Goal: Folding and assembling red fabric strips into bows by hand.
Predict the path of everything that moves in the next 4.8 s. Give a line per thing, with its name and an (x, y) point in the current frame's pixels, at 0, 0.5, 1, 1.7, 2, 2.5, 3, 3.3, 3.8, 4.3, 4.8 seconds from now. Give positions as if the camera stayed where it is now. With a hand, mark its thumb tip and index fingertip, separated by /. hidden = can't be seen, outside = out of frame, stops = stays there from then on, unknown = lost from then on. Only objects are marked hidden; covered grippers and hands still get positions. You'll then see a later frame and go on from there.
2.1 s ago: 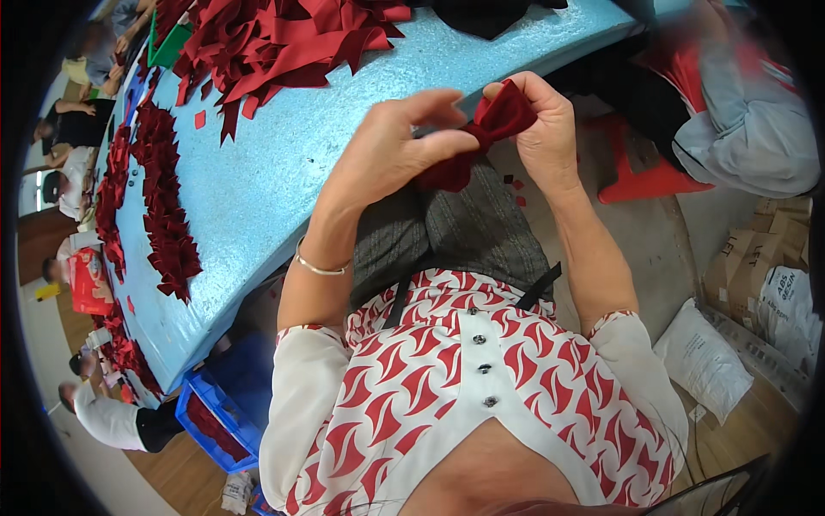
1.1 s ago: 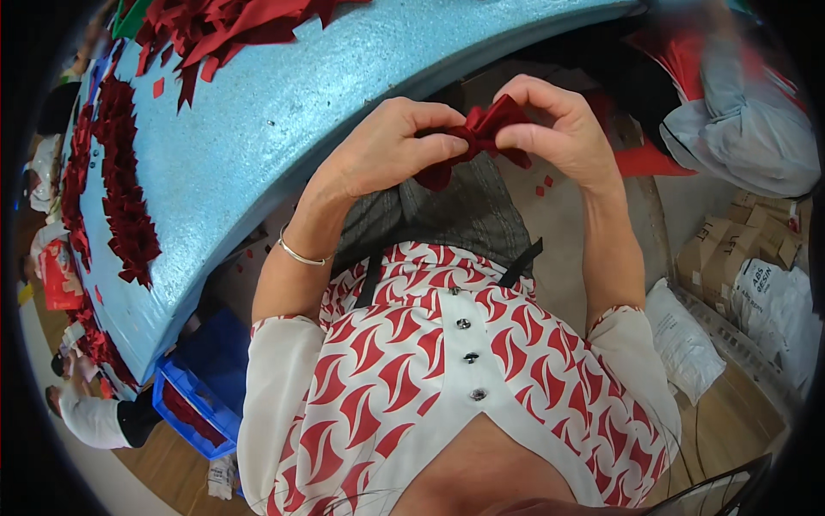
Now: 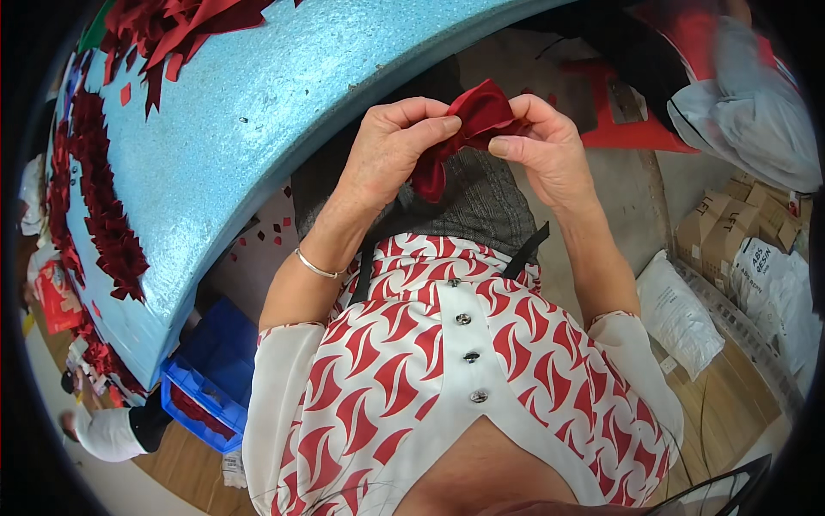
red velvet ribbon bow: (468, 129) (473, 132) (483, 151) (472, 150) (480, 149) (477, 151) (479, 147) (481, 149) (499, 149) (519, 157) (519, 165)
left hand: (459, 125)/(464, 124) (463, 122)/(470, 122) (480, 144)/(483, 132) (463, 132)/(467, 135) (463, 130)/(467, 129) (470, 152)/(468, 140) (480, 167)/(475, 142) (471, 168)/(474, 143) (464, 158)/(479, 143) (490, 164)/(507, 151) (492, 170)/(509, 164)
right hand: (495, 148)/(491, 113) (512, 149)/(507, 100) (505, 148)/(498, 110) (492, 139)/(491, 104) (496, 145)/(496, 110) (494, 157)/(490, 121) (512, 147)/(505, 118) (492, 152)/(495, 121) (515, 154)/(518, 115) (534, 156)/(524, 130) (536, 170)/(529, 150)

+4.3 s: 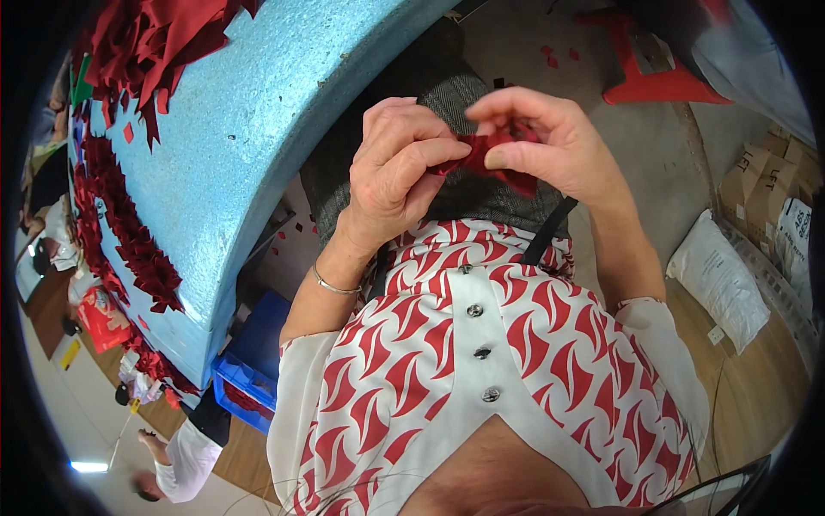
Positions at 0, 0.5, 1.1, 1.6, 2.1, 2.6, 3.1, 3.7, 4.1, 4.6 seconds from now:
red velvet ribbon bow: (480, 152) (480, 163) (437, 159) (413, 164) (406, 181) (382, 194) (380, 183) (378, 192) (378, 200) (374, 199)
left hand: (448, 166)/(458, 151) (450, 173)/(461, 167) (430, 164)/(426, 155) (392, 168)/(388, 151) (390, 174)/(382, 156) (382, 159)/(399, 134) (372, 159)/(367, 141) (372, 167)/(370, 155) (367, 172)/(365, 165) (370, 173)/(367, 162)
right hand: (500, 147)/(481, 116) (505, 164)/(491, 142) (459, 178)/(454, 160) (422, 187)/(426, 161) (435, 168)/(417, 147) (417, 156)/(402, 133) (408, 159)/(402, 145) (400, 173)/(391, 155) (405, 176)/(396, 165) (391, 181)/(388, 170)

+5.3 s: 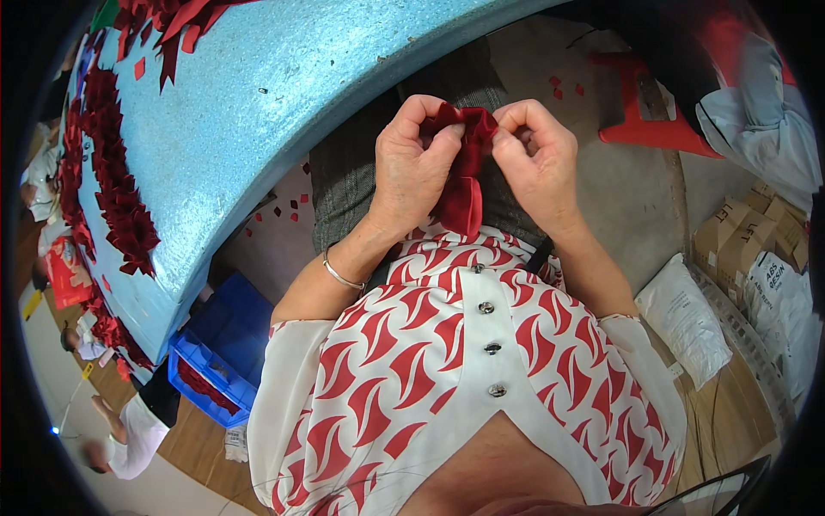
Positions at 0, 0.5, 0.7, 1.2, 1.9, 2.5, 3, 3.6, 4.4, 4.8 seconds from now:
red velvet ribbon bow: (469, 155) (507, 137) (509, 133) (507, 140) (535, 129) (625, 129) (617, 130) (599, 121) (574, 105) (556, 108)
left hand: (457, 128)/(456, 121) (463, 119)/(462, 110) (463, 110)/(466, 93) (485, 124)/(492, 95) (519, 110)/(537, 87) (614, 103)/(611, 82) (607, 115)/(607, 105) (592, 99)/(588, 98) (545, 83)/(542, 79) (527, 82)/(523, 84)
right hand: (500, 135)/(502, 130) (514, 130)/(502, 112) (527, 134)/(513, 115) (524, 146)/(508, 129) (554, 149)/(542, 130) (649, 151)/(643, 146) (634, 140)/(640, 137) (618, 136)/(620, 135) (624, 140)/(611, 114) (615, 141)/(607, 112)

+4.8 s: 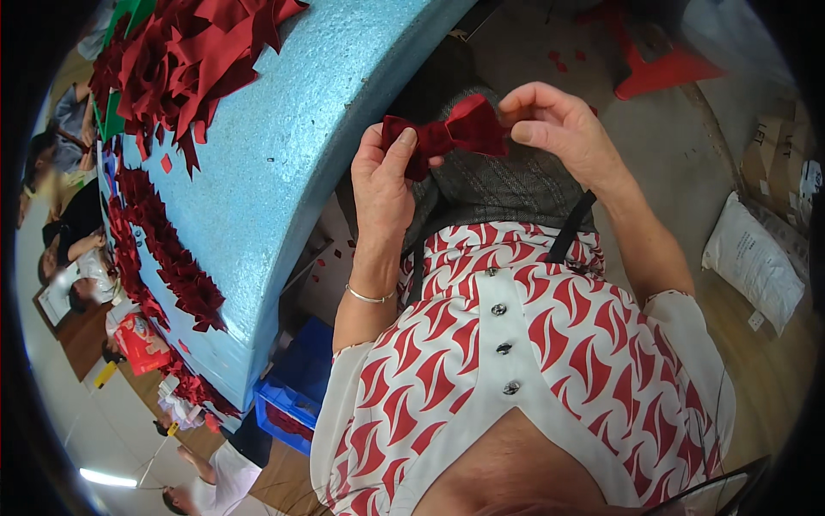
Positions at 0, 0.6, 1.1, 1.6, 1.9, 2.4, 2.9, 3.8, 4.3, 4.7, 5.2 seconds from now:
red velvet ribbon bow: (441, 137) (391, 308) (311, 394) (320, 401) (326, 399) (325, 396) (330, 241) (416, 189) (437, 189) stops
left hand: (407, 128)/(410, 128) (356, 291)/(357, 284) (304, 403)/(301, 388) (313, 410)/(308, 403) (316, 402)/(315, 398) (306, 401)/(309, 390) (296, 233)/(318, 237) (408, 198)/(407, 178) (428, 198)/(427, 185) (430, 202)/(429, 190) (431, 202)/(432, 190)
right hand: (512, 140)/(501, 112) (406, 316)/(405, 292) (317, 396)/(319, 384) (327, 397)/(327, 389) (326, 399)/(333, 386) (328, 395)/(332, 380) (344, 216)/(350, 217) (427, 162)/(422, 165) (452, 188)/(444, 173) (449, 197)/(447, 191) (449, 199)/(450, 193)

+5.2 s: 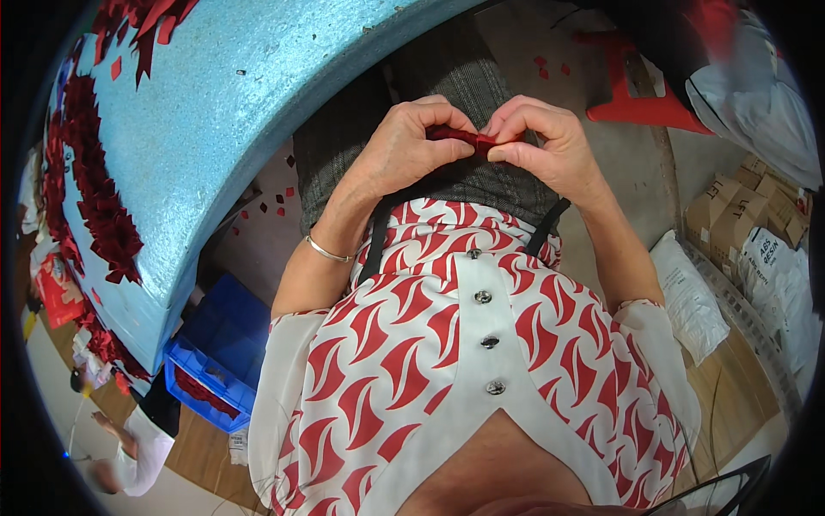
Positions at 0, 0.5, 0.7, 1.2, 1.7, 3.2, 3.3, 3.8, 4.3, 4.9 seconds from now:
red velvet ribbon bow: (478, 143) (480, 145) (493, 143) (504, 122) (495, 112) (500, 126) (500, 127) (492, 139) (496, 134) (464, 118)
left hand: (467, 153)/(469, 138) (470, 156)/(478, 141) (483, 151)/(488, 142) (491, 107)/(494, 107) (480, 92)/(487, 91) (484, 116)/(492, 112) (485, 119)/(493, 115) (478, 128)/(480, 123) (487, 131)/(492, 133) (456, 100)/(460, 98)
right hand: (500, 154)/(505, 146) (489, 140)/(494, 137) (499, 124)/(503, 130) (535, 131)/(516, 76) (524, 134)/(522, 76) (529, 122)/(514, 97) (527, 123)/(514, 98) (505, 138)/(497, 118) (515, 111)/(508, 97) (491, 140)/(488, 129)

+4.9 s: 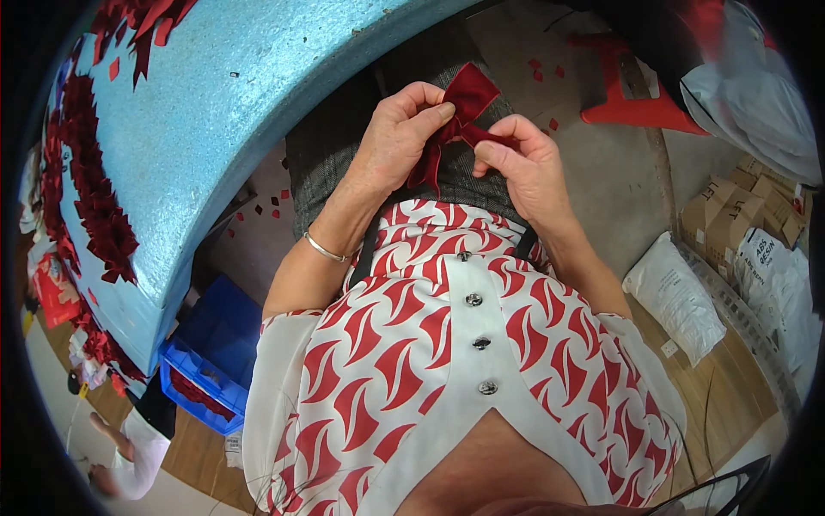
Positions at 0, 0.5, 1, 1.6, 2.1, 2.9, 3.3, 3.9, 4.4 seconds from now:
red velvet ribbon bow: (458, 125) (468, 127) (463, 122) (465, 122) (456, 114) (467, 109) (473, 110) (501, 106) (514, 107)
left hand: (451, 108)/(454, 106) (463, 129)/(462, 118) (424, 118)/(420, 100) (423, 107)/(430, 91) (416, 128)/(413, 92) (425, 108)/(430, 67) (438, 101)/(443, 66) (462, 83)/(476, 57) (481, 73)/(495, 65)
right hand: (484, 148)/(482, 136) (495, 130)/(493, 108) (495, 118)/(493, 102) (472, 129)/(467, 112) (475, 124)/(466, 117) (480, 106)/(472, 88) (486, 111)/(480, 91) (511, 109)/(508, 94) (529, 106)/(525, 95)

